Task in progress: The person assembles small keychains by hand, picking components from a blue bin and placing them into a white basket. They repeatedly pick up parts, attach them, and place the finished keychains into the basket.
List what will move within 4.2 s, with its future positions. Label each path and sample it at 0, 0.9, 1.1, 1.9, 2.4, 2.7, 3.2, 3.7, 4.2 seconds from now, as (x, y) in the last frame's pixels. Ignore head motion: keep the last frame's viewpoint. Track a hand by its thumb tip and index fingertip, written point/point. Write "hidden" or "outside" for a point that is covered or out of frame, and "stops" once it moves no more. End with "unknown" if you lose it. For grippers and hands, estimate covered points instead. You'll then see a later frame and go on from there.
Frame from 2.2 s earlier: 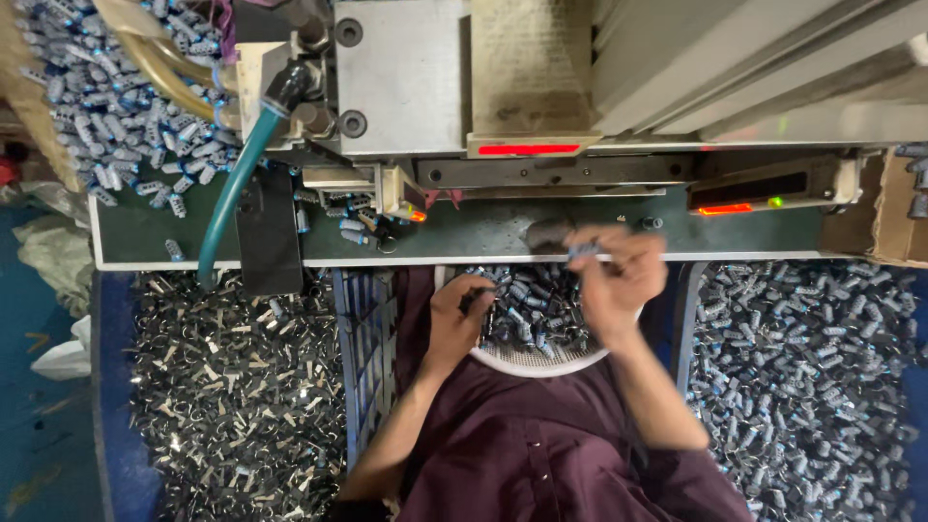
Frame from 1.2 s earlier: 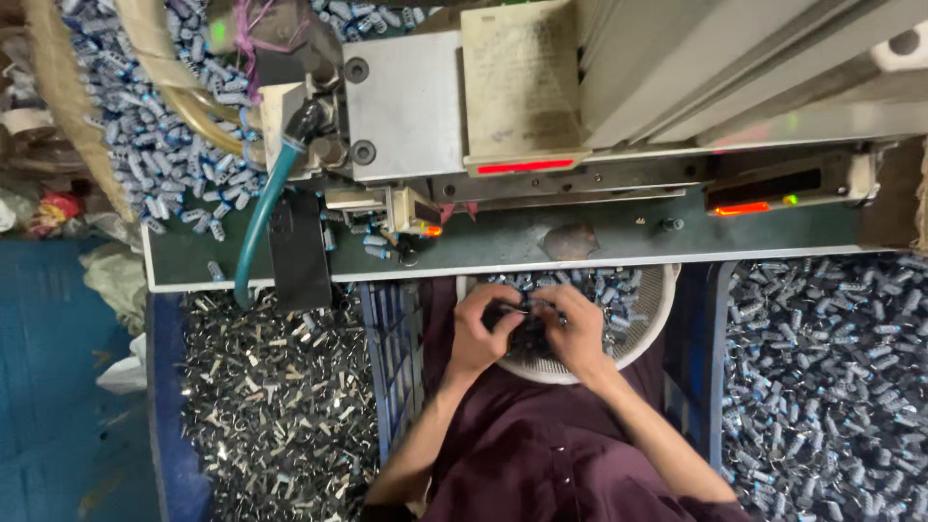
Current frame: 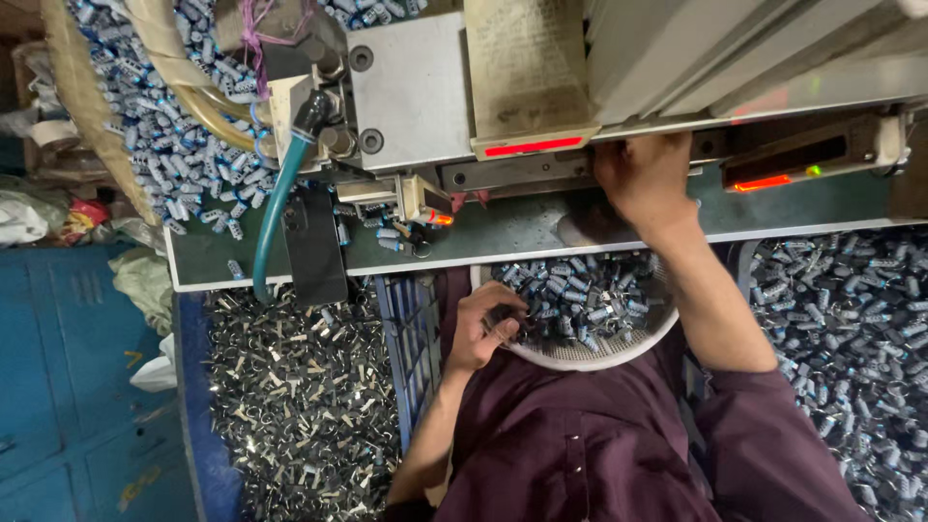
small grey and blue plastic part: hidden (548, 291) (547, 298) (605, 150) hidden hidden hidden hidden hidden
small grey and blue plastic part: hidden hidden hidden hidden hidden (539, 285) (548, 285) (607, 269) hidden
bunch of metal clips: (499, 316) (520, 302) (517, 310) (503, 301) (497, 297) (504, 300) (512, 301) (496, 315) (483, 323)
left hand: (520, 324)/(521, 309) (541, 298)/(534, 288) (536, 302)/(529, 292) (527, 293)/(518, 287) (524, 292)/(518, 285) (522, 299)/(520, 300) (539, 297)/(531, 286) (517, 310)/(512, 306) (509, 320)/(499, 300)
right hand: (605, 141)/(599, 121) (565, 297)/(554, 281) (558, 300)/(557, 283) (623, 161)/(624, 150) (597, 261)/(579, 258) (543, 296)/(541, 275) (558, 285)/(559, 272) (609, 265)/(631, 268) (607, 131)/(584, 122)

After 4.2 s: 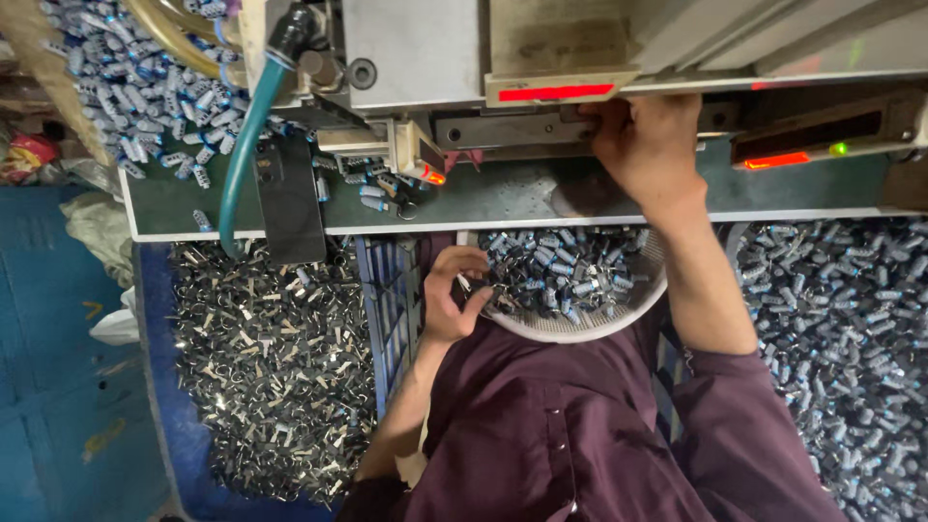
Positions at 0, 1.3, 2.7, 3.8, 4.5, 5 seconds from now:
small grey and blue plastic part: hidden hidden hidden (560, 274) (619, 244) (609, 240)
bunch of metal clips: (467, 290) (506, 274) (491, 263) (512, 284) (520, 281) (499, 297)
left hand: (493, 288)/(484, 267) (527, 274)/(520, 258) (509, 260)/(505, 251) (522, 284)/(518, 271) (536, 282)/(538, 260) (521, 311)/(515, 289)
right hand: (613, 93)/(591, 81) (553, 268)/(542, 255) (560, 244)/(553, 242) (536, 267)/(546, 258) (618, 251)/(625, 238) (606, 258)/(617, 229)

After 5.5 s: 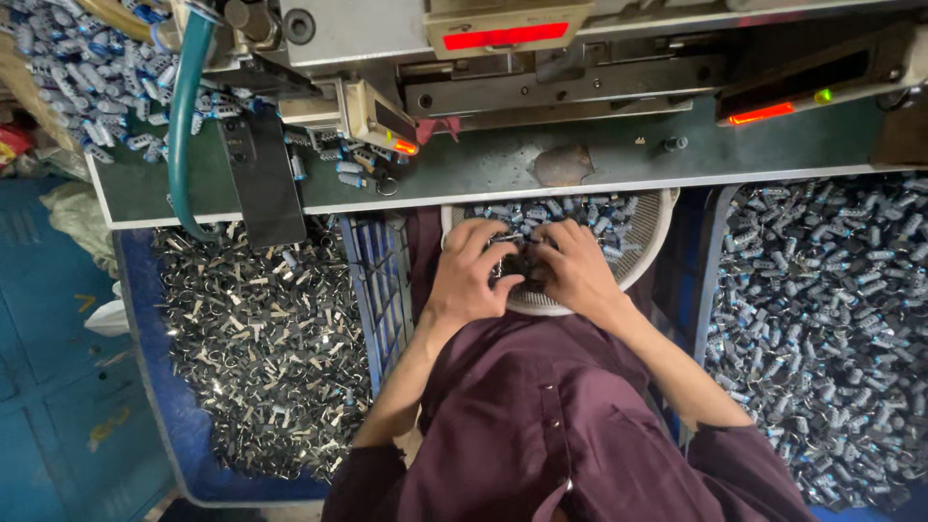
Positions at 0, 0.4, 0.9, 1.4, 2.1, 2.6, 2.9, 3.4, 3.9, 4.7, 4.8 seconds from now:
small grey and blue plastic part: hidden (533, 248) (530, 237) (450, 213) hidden hidden hidden hidden hidden hidden hidden
small grey and blue plastic part: hidden hidden hidden hidden (503, 265) (535, 243) (585, 196) (575, 50) hidden hidden hidden
small grey and blue plastic part: hidden hidden hidden hidden hidden hidden hidden hidden (488, 264) (553, 237) (576, 200)
bunch of metal clips: (508, 267) (507, 263) (502, 261) (481, 241) (477, 277) (474, 277) (447, 285) (456, 284) (466, 284) (467, 267) (467, 264)
left hand: (515, 277)/(507, 252) (516, 258)/(514, 245) (514, 252)/(507, 245) (452, 232)/(460, 222) (487, 274)/(480, 257) (494, 272)/(488, 267) (475, 278)/(465, 274) (481, 267)/(467, 252) (476, 273)/(472, 267) (479, 291)/(465, 257) (508, 286)/(491, 242)
right hand: (543, 273)/(533, 253) (539, 250)/(539, 237) (539, 237)/(547, 225) (517, 267)/(531, 220) (517, 257)/(511, 251) (545, 239)/(547, 232) (583, 190)/(610, 179) (611, 59)/(590, 52) (501, 264)/(491, 246) (556, 232)/(583, 229) (580, 195)/(603, 200)

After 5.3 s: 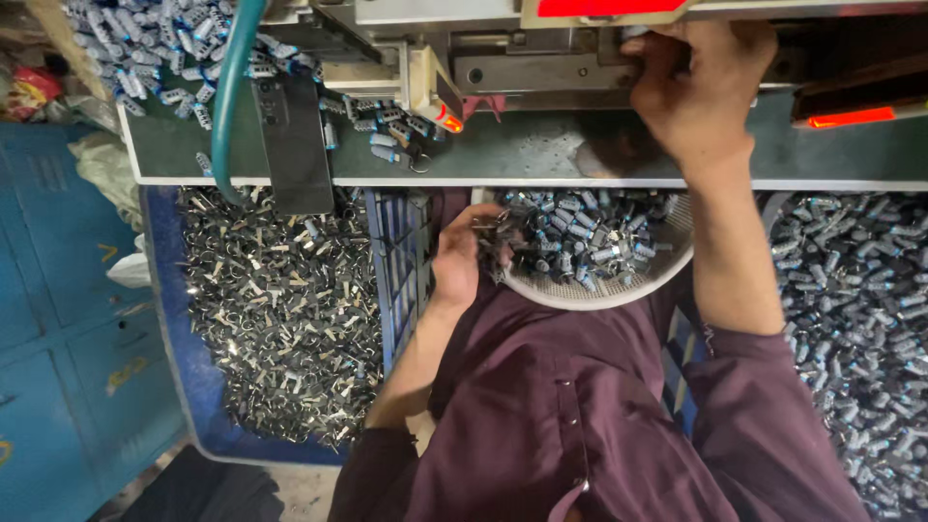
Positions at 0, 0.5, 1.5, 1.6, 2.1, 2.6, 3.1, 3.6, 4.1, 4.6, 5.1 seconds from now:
small grey and blue plastic part: hidden hidden hidden hidden (581, 240) (657, 133) hidden hidden hidden hidden hidden
bunch of metal clips: (496, 238) (351, 323) hidden hidden hidden hidden hidden hidden hidden hidden hidden
few dark metal clips: hidden hidden hidden hidden hidden (517, 251) (520, 249) (523, 246) (511, 251) (500, 256) (490, 261)
left hand: (479, 238)/(498, 220) (291, 342)/(330, 335) (382, 287)/(381, 271) (494, 267)/(484, 250) (563, 251)/(558, 243) (529, 247)/(537, 237) (523, 245)/(529, 253) (545, 241)/(542, 230) (514, 263)/(524, 250) (434, 279)/(470, 291) (519, 260)/(517, 256)
right hand: (672, 29)/(647, 31) (568, 239)/(549, 229) (588, 252)/(573, 248) (579, 246)/(568, 245) (586, 240)/(609, 231) (660, 129)/(689, 126) (665, 113)/(637, 109) (558, 249)/(557, 235) (552, 244)/(568, 232) (657, 77)/(662, 54) (628, 192)/(611, 180)

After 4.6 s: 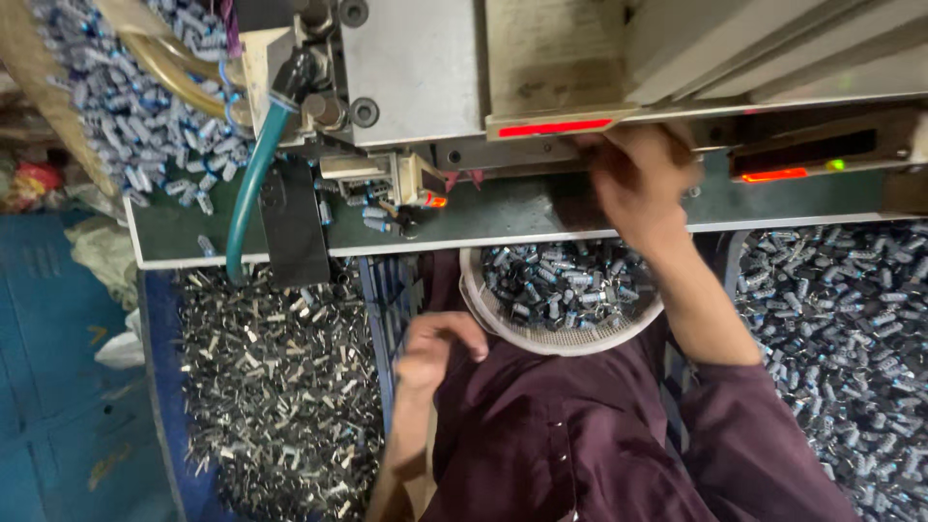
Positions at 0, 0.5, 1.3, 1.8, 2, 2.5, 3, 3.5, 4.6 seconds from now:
small grey and blue plastic part: hidden hidden hidden (576, 288) (578, 283) (606, 273) (623, 193) hidden hidden
few dark metal clips: (491, 312) (481, 317) (523, 315) (552, 305) (555, 299) (517, 301) (484, 302) (481, 282) (494, 294)
left hand: (428, 340)/(464, 348) (510, 314)/(507, 310) (551, 315)/(542, 302) (562, 293)/(562, 284) (564, 288)/(564, 280) (558, 304)/(561, 295) (484, 286)/(491, 277) (491, 275)/(488, 271) (515, 287)/(512, 279)
right hand: (614, 147)/(615, 130) (602, 247)/(585, 238) (611, 287)/(614, 280) (588, 287)/(600, 285) (586, 283)/(600, 280) (605, 279)/(621, 273) (621, 200)/(654, 192) (621, 127)/(603, 110) (538, 281)/(545, 264)

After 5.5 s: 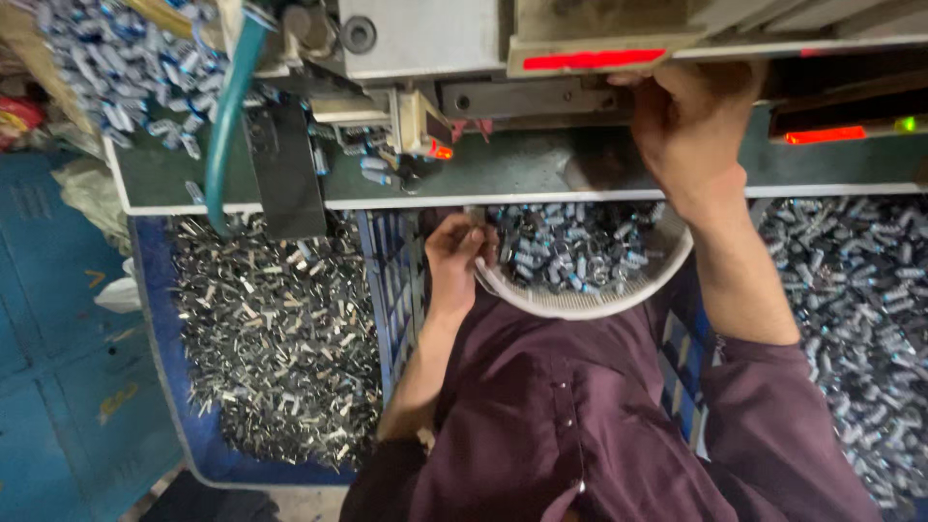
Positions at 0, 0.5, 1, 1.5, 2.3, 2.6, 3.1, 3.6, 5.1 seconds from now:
small grey and blue plastic part: hidden hidden (531, 242) (557, 226) hidden hidden hidden hidden hidden
small grey and blue plastic part: hidden hidden hidden hidden hidden hidden (547, 235) (622, 213) hidden
few dark metal clips: (473, 239) (475, 220) (509, 253) (498, 252) (496, 262) (493, 251) (512, 255) (513, 276) (504, 247)
left hand: (478, 231)/(480, 227) (479, 216)/(481, 218) (527, 252)/(521, 234) (524, 249)/(518, 238) (516, 260)/(502, 250) (497, 245)/(485, 241) (534, 247)/(528, 233) (536, 263)/(527, 258) (522, 242)/(521, 228)
right hand: (645, 95)/(623, 91) (536, 260)/(540, 240) (552, 243)/(542, 230) (579, 222)/(584, 220) (652, 80)/(616, 79) (548, 245)/(550, 231) (554, 238)/(560, 227) (619, 211)/(644, 209) (554, 235)/(561, 231)

